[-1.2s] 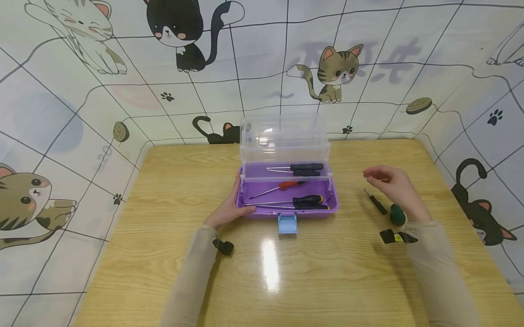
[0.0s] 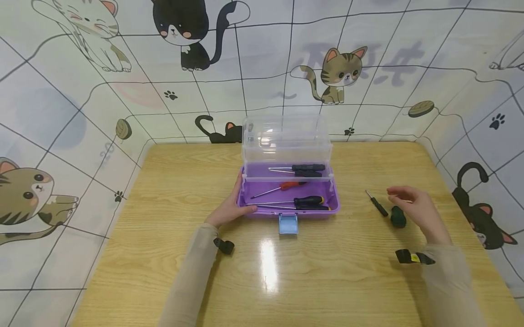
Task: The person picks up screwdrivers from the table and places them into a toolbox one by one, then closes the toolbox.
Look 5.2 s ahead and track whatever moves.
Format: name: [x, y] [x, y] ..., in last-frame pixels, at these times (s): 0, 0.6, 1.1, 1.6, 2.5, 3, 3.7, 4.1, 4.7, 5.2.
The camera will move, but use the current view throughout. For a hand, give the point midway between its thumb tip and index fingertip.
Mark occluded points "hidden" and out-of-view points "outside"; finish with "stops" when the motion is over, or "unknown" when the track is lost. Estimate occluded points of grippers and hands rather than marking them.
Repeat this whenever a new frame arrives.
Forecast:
stubby green screwdriver: [398, 215] [398, 215] [398, 215] [397, 215] [397, 210] [396, 209] [391, 202] [385, 200] [372, 194] [365, 182]
right hand: [393, 193] [401, 200] [409, 206] [407, 209] [402, 210] [403, 210] [397, 202] [391, 200] [377, 194] [369, 182]

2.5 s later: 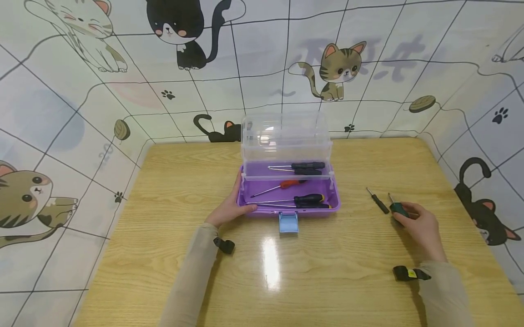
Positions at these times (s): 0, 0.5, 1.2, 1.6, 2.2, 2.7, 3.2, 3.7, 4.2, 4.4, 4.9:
stubby green screwdriver: [397, 208] [397, 207] [391, 199] [386, 197] [372, 192] [364, 180] [359, 170] [349, 166] [341, 157] [336, 152] [321, 144]
right hand: [403, 208] [404, 207] [398, 200] [392, 197] [377, 192] [369, 180] [365, 171] [354, 166] [345, 157] [340, 152] [326, 145]

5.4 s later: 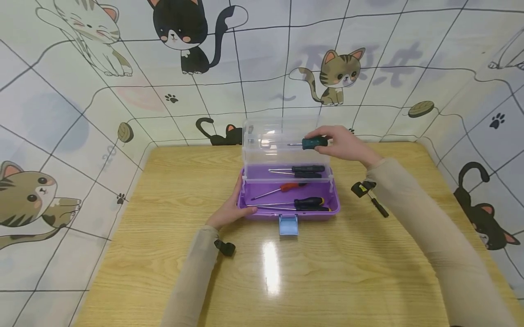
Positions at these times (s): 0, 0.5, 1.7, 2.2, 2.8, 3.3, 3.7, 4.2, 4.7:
stubby green screwdriver: [309, 144] [304, 137] [298, 141] stops
right hand: [314, 144] [309, 137] [319, 134] [333, 132] [345, 140] [350, 148] [356, 154] [362, 163] [368, 171]

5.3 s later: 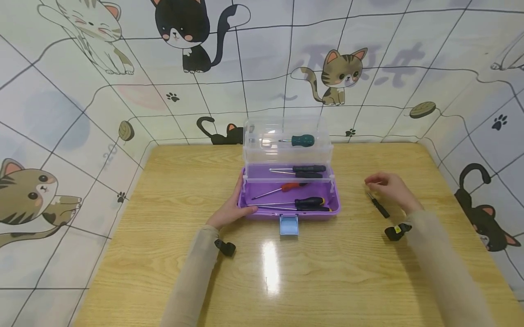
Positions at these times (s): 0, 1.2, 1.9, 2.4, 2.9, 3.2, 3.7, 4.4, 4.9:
small thin black screwdriver: [378, 205] [378, 206] [376, 203] [370, 202] [362, 197] [359, 195] [355, 185] [347, 172] [348, 163]
right hand: [370, 183] [382, 201] [381, 206] [376, 204] [369, 200] [365, 198] [360, 187] [352, 175] [353, 167]

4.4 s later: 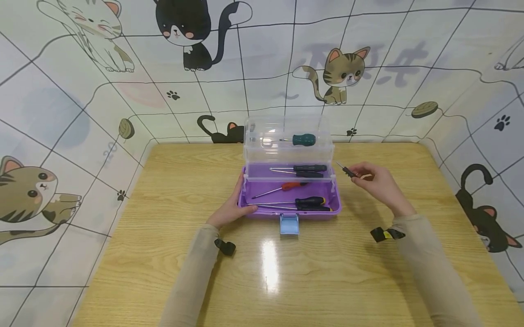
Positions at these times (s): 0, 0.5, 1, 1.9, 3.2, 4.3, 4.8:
small thin black screwdriver: [349, 172] [349, 163] [344, 155] [334, 142] [311, 124] stops
right hand: [353, 174] [355, 167] [351, 157] [341, 144] [320, 123] [316, 119] [330, 118]

